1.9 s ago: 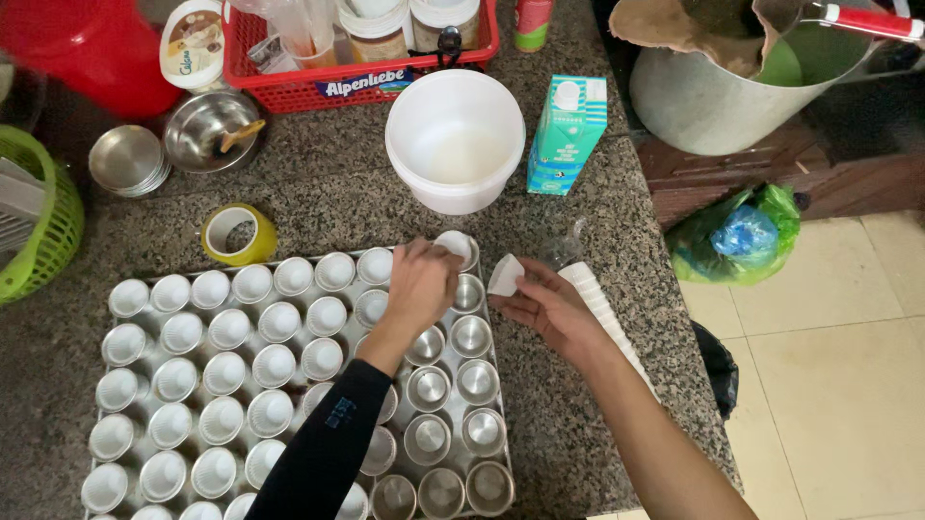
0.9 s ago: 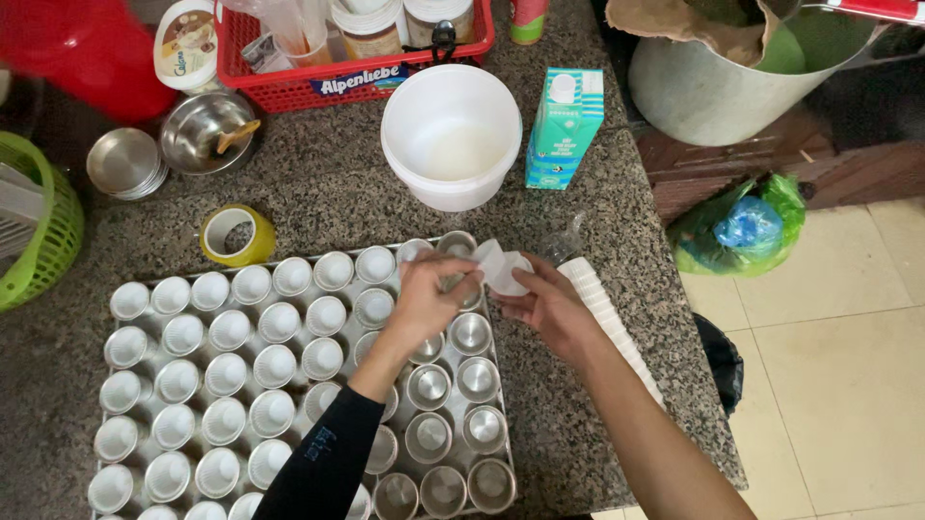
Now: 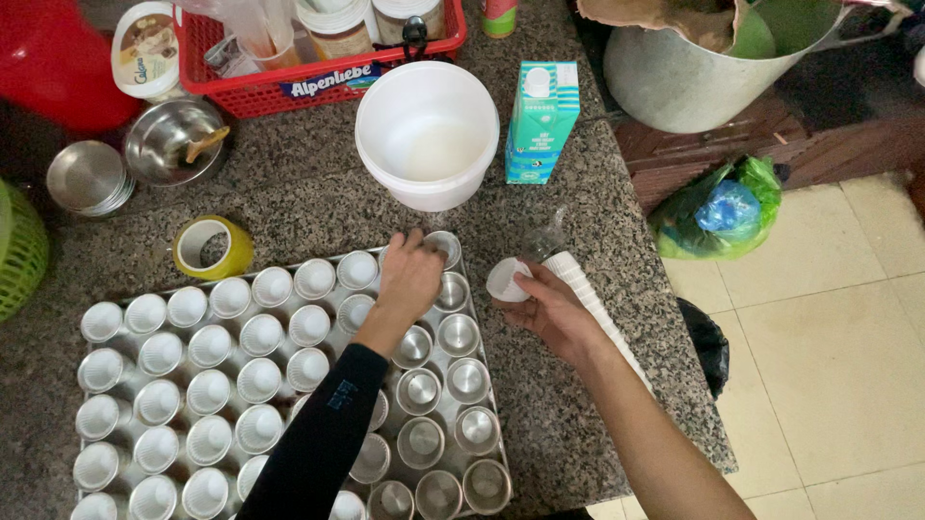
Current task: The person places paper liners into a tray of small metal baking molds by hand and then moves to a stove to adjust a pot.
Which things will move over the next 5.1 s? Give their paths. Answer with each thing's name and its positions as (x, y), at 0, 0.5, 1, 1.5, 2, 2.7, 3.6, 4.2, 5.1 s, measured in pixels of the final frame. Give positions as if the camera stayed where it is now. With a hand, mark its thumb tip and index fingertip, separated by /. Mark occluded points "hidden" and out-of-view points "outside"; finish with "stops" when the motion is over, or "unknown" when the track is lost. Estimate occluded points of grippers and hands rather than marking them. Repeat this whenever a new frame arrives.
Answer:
white paper liner: hidden (470, 281) (449, 288) (453, 287) (459, 277) stops
white paper liner: (507, 280) (483, 282) (510, 283) (505, 285) (415, 295) (404, 300) (359, 215) stops
left hand: (436, 266)/(439, 265) (474, 307)/(472, 290) (440, 318)/(442, 310) (452, 309)/(464, 293) (426, 319)/(419, 314) (398, 328)/(402, 322) (629, 343)/(644, 317) outside outside
right hand: (519, 274)/(513, 263) (484, 280)/(475, 264) (517, 281)/(512, 268) (539, 265)/(504, 268) (481, 272)/(456, 275) (493, 286)/(471, 289) (842, 326)/(816, 333) outside outside

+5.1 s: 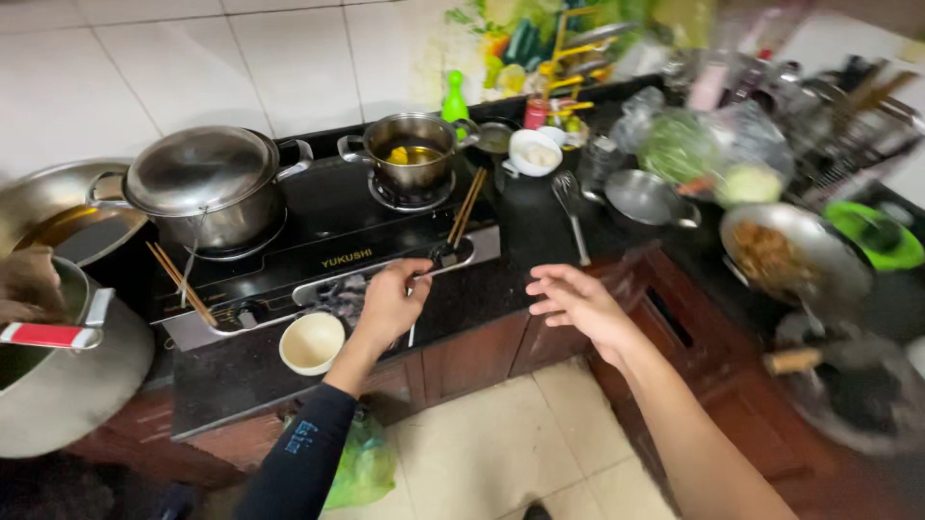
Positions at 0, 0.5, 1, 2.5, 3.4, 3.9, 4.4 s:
left hand: (425, 279)/(428, 264) (479, 225)/(474, 215) (495, 209)/(488, 202) outside unknown
right hand: (547, 281)/(533, 273) (520, 204)/(514, 208) (502, 175)/(495, 180) outside outside outside outside

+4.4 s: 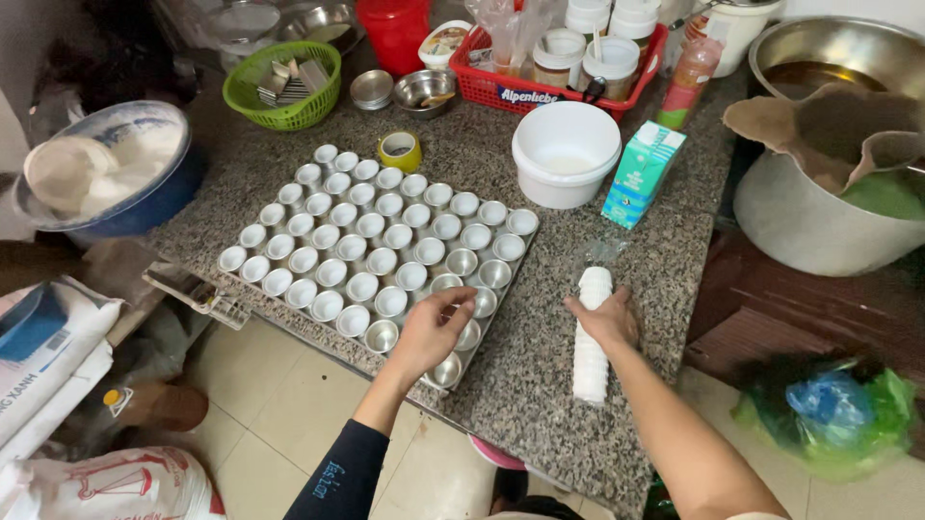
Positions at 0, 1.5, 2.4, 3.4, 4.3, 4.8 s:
long sleeve of white paper liners: (593, 335) (610, 339) (594, 337) (586, 314) stops
small stack of white paper liners: hidden hidden (546, 259) (496, 273) (487, 270) (508, 287)
white paper liner: hidden hidden hidden hidden (432, 250) (446, 263)
left hand: (472, 307)/(475, 292) (569, 239)/(548, 216) (554, 257)/(544, 242) (490, 289)/(495, 284) (430, 263)/(437, 260) (434, 286)/(442, 279)
right hand: (570, 303)/(626, 291) (600, 283)/(616, 295) (567, 296)/(607, 271) (501, 277)/(494, 256) (490, 267)/(491, 261) (513, 281)/(516, 277)

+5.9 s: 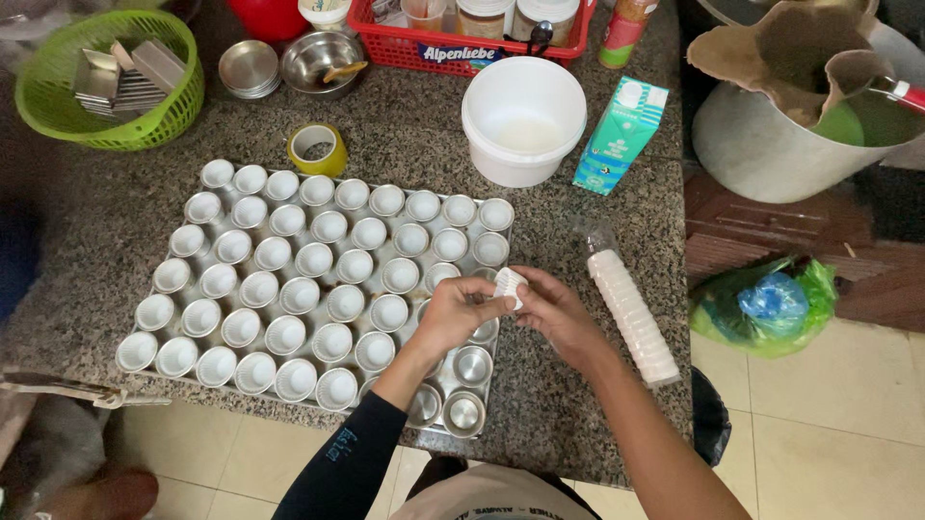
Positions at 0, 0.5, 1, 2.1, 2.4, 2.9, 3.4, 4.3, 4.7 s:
small stack of white paper liners: (510, 286) (538, 292) (548, 295) (467, 290) (467, 297) (495, 296) (506, 302) (510, 308) (538, 312)
white paper liner: hidden hidden hidden hidden (460, 294) (432, 301) (439, 312) stops
white paper liner: hidden hidden hidden hidden hidden hidden hidden (502, 304) (485, 316)
left hand: (509, 301)/(508, 301) (482, 299)/(485, 294) (481, 304)/(484, 295) (468, 305)/(470, 307) (468, 307)/(464, 310) (438, 329)/(439, 320) (432, 337)/(435, 333) (509, 325)/(507, 321) (488, 344)/(488, 339)
right hand: (521, 287)/(509, 271) (550, 287)/(540, 277) (561, 289)/(552, 280) (477, 287)/(465, 272) (474, 291)/(458, 278) (497, 288)/(490, 273) (511, 295)/(503, 280) (518, 307)/(504, 291) (546, 305)/(536, 292)

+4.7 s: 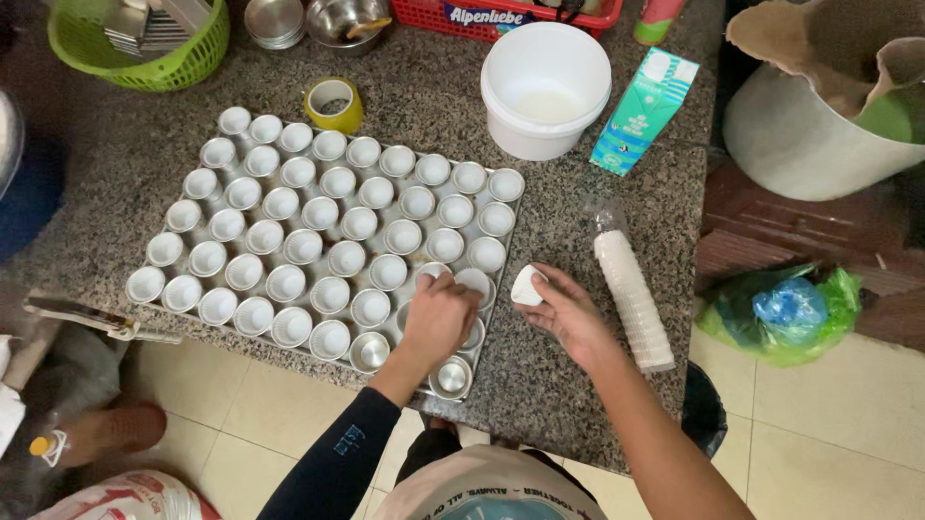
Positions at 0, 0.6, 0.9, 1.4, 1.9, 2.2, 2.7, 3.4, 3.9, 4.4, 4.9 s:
small stack of white paper liners: (528, 286) (533, 293) (504, 282) (459, 295) (421, 298) (437, 301) (475, 309) (471, 315) (482, 320) (515, 323) (521, 325)
left hand: (472, 311)/(473, 306) (476, 302)/(482, 300) (511, 301)/(511, 291) (461, 316)/(461, 313) (422, 323)/(422, 319) (403, 315)/(407, 307) (409, 342)/(408, 335) (472, 340)/(475, 325) (475, 343)/(471, 332) (458, 363)/(456, 352) (459, 348)/(457, 343)
right hand: (535, 279)/(529, 267) (542, 287)/(534, 275) (514, 279)/(498, 263) (468, 291)/(449, 277) (421, 304)/(412, 283) (437, 298)/(436, 281) (479, 303)/(474, 287) (480, 317)/(470, 294) (485, 321)/(475, 300) (521, 320)/(515, 305) (528, 320)/(520, 306)

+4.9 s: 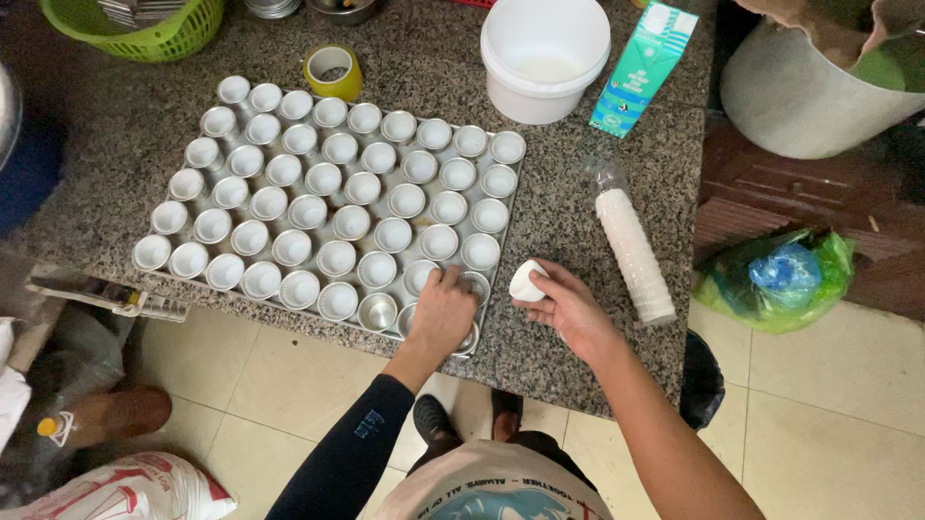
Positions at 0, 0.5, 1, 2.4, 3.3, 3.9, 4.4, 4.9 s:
small stack of white paper liners: (528, 282) (453, 264) (412, 277) (405, 293) (444, 298) (489, 288) (473, 300) (474, 305)
white paper liner: hidden hidden (392, 275) hidden hidden (372, 310) stops
white paper liner: hidden hidden hidden hidden (407, 291) (417, 314) hidden hidden
left hand: (466, 307)/(465, 302) (455, 284)/(458, 281) (395, 290)/(395, 289) (403, 320)/(409, 306) (410, 319)/(412, 307) (413, 336)/(415, 333) (466, 329)/(470, 305) (477, 328)/(471, 321)
right hand: (534, 275)/(525, 264) (458, 264)/(446, 250) (410, 274)/(401, 260) (412, 298)/(403, 275) (440, 303)/(440, 276) (490, 287)/(482, 270) (479, 303)/(466, 279) (478, 309)/(464, 285)

